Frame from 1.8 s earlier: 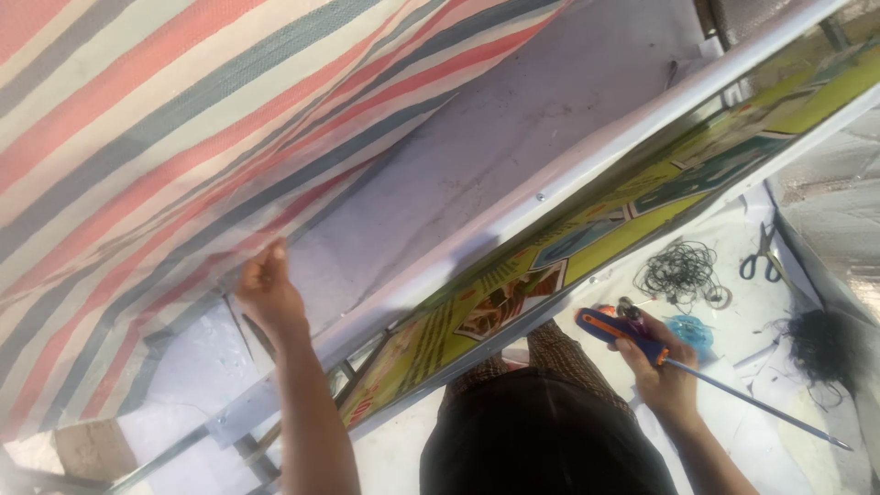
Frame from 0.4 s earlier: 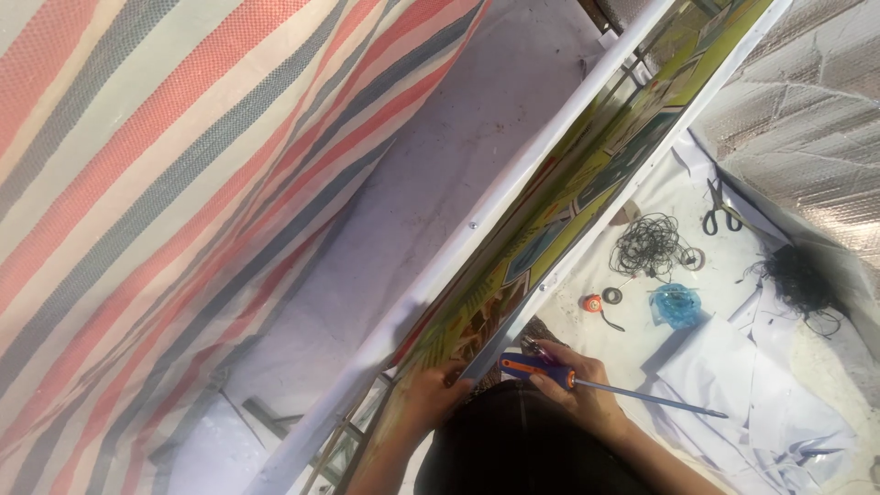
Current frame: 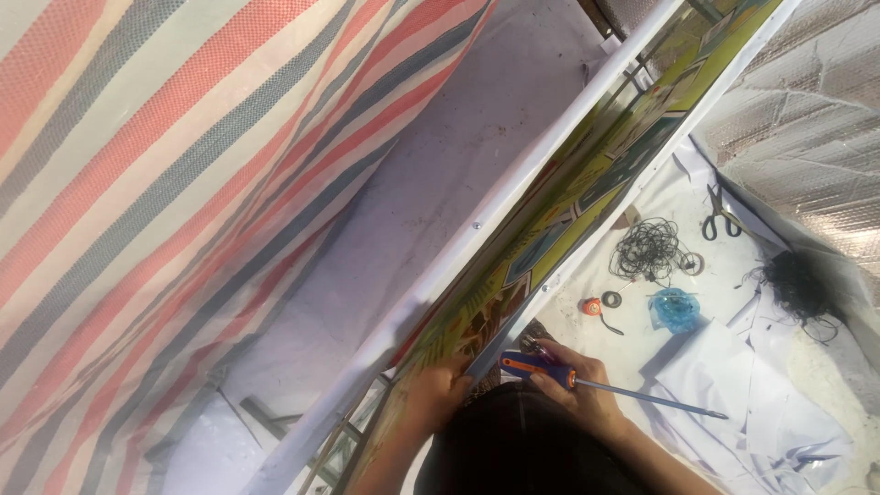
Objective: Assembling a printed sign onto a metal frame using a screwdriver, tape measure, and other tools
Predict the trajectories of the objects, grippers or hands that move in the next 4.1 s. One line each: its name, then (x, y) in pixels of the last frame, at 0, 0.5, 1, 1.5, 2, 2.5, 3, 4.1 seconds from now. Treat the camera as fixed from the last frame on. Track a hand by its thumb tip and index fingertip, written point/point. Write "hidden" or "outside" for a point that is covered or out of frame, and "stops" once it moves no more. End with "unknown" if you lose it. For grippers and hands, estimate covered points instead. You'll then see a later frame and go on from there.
long screwdriver with blue and orange handle: (591, 384) (596, 385) (605, 379) (632, 325) (624, 283) (676, 268) (583, 284) (592, 229)
small red and black metal tool: (533, 346) (537, 344) (545, 337) (557, 314) (563, 316) (546, 311) (529, 305) (517, 317)
left hand: (466, 379)/(467, 367) (464, 378)/(471, 363) (458, 377)/(463, 372) (433, 411)/(431, 410) (543, 333)/(537, 307) (541, 303)/(539, 301) (534, 300)/(532, 291) (534, 319)/(527, 299)
right hand: (533, 379)/(540, 342) (537, 377)/(542, 341) (545, 374)/(550, 334) (568, 333)/(561, 305) (584, 308)/(574, 293) (632, 274)/(632, 252) (575, 292)/(567, 275) (588, 262)/(585, 222)

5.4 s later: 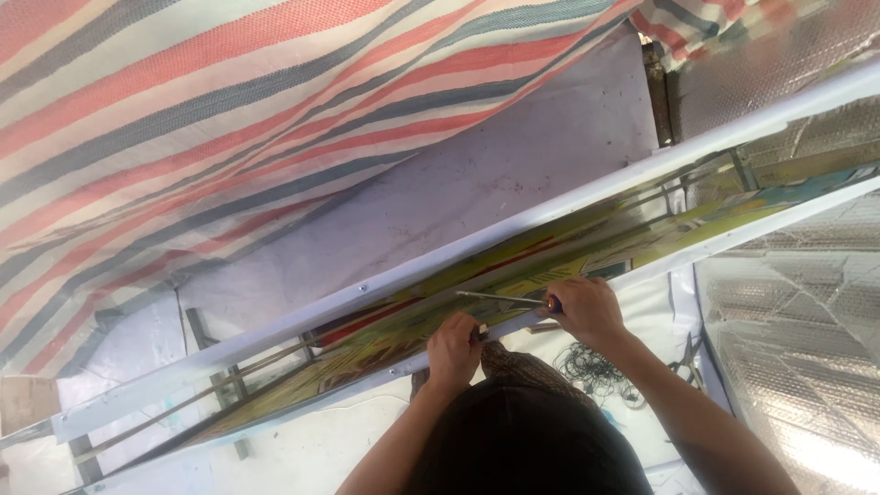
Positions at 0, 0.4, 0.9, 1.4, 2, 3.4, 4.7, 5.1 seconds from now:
long screwdriver with blue and orange handle: (539, 302) (531, 295) (562, 303) (544, 284) (532, 289) (571, 260) (579, 263) (626, 255)
small red and black metal tool: (478, 336) (494, 324) (483, 321) (471, 319) (461, 320) (523, 288) (568, 287) (567, 286)
left hand: (475, 336)/(475, 337) (495, 327)/(486, 328) (487, 325)/(478, 325) (490, 323)/(470, 323) (480, 326)/(464, 324) (531, 293)/(521, 292) (575, 295)/(575, 273) (580, 291)/(572, 274)
right hand: (546, 314)/(556, 305) (540, 311)/(550, 302) (560, 312)/(560, 292) (548, 297)/(562, 288) (544, 299)/(551, 291) (570, 278)/(582, 264) (593, 272)/(601, 267) (633, 259)/(639, 253)

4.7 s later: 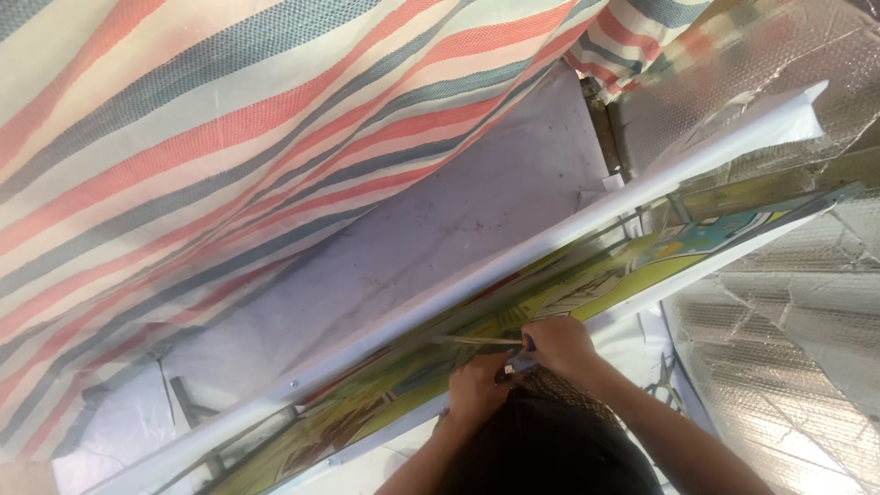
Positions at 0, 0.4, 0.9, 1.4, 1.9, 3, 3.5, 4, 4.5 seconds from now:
long screwdriver with blue and orange handle: (516, 342) (559, 331) (545, 338) (539, 336) (570, 330) (576, 294) (566, 325) (564, 317) (557, 314)
small red and black metal tool: (505, 371) (504, 369) (505, 367) (531, 360) (531, 356) (547, 350) (539, 344) (530, 334) (514, 328)
left hand: (512, 379)/(510, 356) (516, 375)/(509, 355) (519, 374)/(502, 362) (532, 366)/(519, 353) (544, 359)/(526, 355) (547, 353)/(546, 345) (557, 350)/(537, 351) (549, 345)/(535, 340) (532, 333)/(520, 335)
right hand: (530, 351)/(536, 345) (565, 336)/(571, 328) (554, 350)/(564, 336) (549, 353)/(564, 341) (581, 334)/(586, 329) (583, 310)/(584, 301) (576, 339)/(577, 326) (566, 341)/(578, 324) (552, 340)/(573, 320)

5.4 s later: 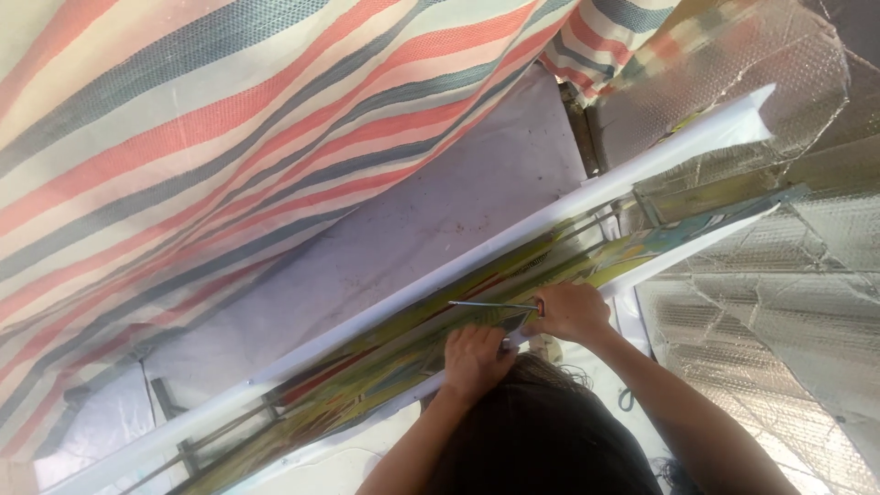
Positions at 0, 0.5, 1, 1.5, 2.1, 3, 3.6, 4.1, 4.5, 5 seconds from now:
long screwdriver with blue and orange handle: (527, 307) (529, 309) (527, 308) (527, 312) (536, 313) (517, 458) (447, 419) (452, 377) (444, 366) (416, 359)
small red and black metal tool: (505, 346) (514, 344) (495, 352) (418, 384) (369, 404) (254, 470) (263, 470) (260, 470) (384, 414) (383, 386)
left hand: (516, 351)/(499, 338) (525, 346)/(501, 343) (507, 356)/(489, 345) (435, 386)/(424, 376) (383, 398)/(382, 383) (271, 455)/(272, 445) (269, 468)/(264, 444) (269, 463)/(271, 445) (381, 414)/(386, 390) (384, 392)/(379, 383)
right hand: (515, 336)/(549, 321) (519, 334)/(548, 322) (521, 334)/(548, 319) (523, 341)/(548, 324) (534, 329)/(549, 328) (505, 464)/(512, 478) (442, 417)/(435, 408) (444, 395)/(446, 365) (434, 384)/(444, 369) (407, 368)/(417, 362)

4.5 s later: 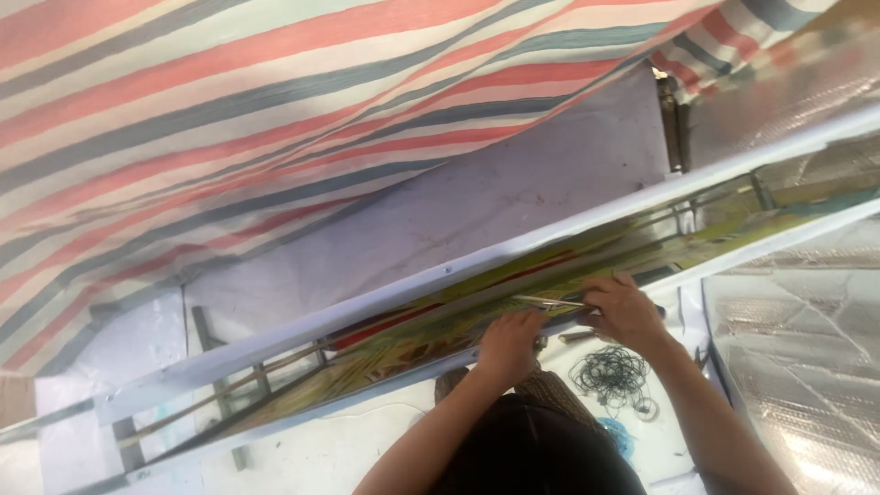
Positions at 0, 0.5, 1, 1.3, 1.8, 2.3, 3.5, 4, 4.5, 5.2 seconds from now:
long screwdriver with blue and orange handle: (588, 307) (566, 295) (592, 287) (590, 288) (585, 284) (615, 264) (610, 249) (624, 260) (670, 254) (661, 254)
small red and black metal tool: (539, 341) (526, 318) (525, 315) (523, 313) (553, 310) (554, 302) (580, 294) (573, 287) (568, 287) (564, 289)
left hand: (534, 341)/(542, 319) (528, 324)/(523, 315) (525, 315)/(524, 309) (526, 318)/(525, 309) (554, 319)/(550, 304) (560, 307)/(554, 296) (585, 302)/(577, 293) (589, 295)/(573, 285) (584, 296)/(569, 291) (581, 298)/(565, 291)
right hand: (576, 322)/(588, 310) (555, 303)/(567, 298) (587, 299)/(592, 290) (589, 294)/(582, 284) (585, 294)/(580, 283) (610, 276)/(613, 275) (611, 270)/(615, 259) (617, 277)/(627, 273) (661, 263)/(665, 253) (656, 273)/(664, 264)

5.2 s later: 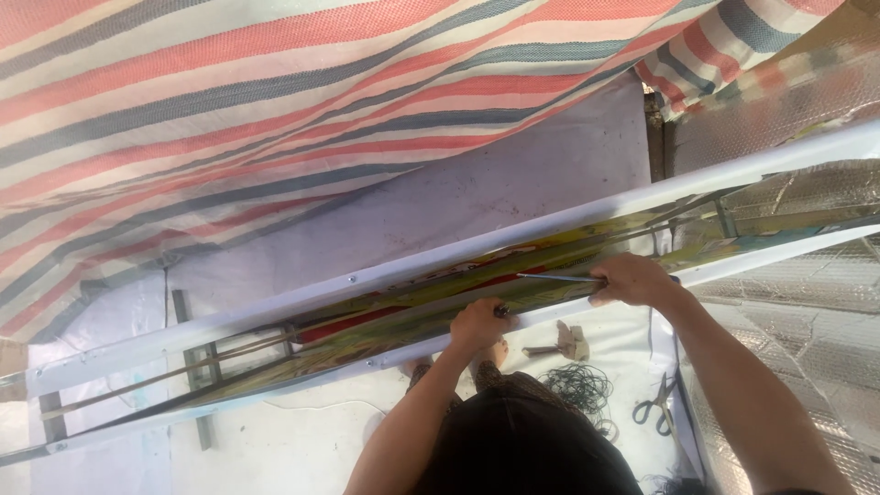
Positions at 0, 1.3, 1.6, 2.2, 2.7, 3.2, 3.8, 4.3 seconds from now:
long screwdriver with blue and orange handle: (598, 281) (627, 276) (638, 276) (417, 365) (402, 367) (404, 362) (395, 362) (375, 357)
small red and black metal tool: (500, 311) (467, 300) (311, 361) (313, 402) (317, 402) (320, 390) (318, 386) (322, 373)
left hand: (513, 320)/(503, 312) (481, 311)/(478, 303) (331, 356)/(334, 344) (319, 397)/(321, 394) (325, 402)/(319, 398) (326, 395)/(321, 390) (327, 396)/(323, 387) (331, 389)/(328, 383)
right hand: (591, 300)/(602, 290) (619, 288)/(629, 285) (626, 280)/(635, 284) (418, 366)/(414, 358) (396, 381)/(396, 358) (403, 373)/(404, 357) (394, 370)/(392, 354) (367, 364)/(373, 359)

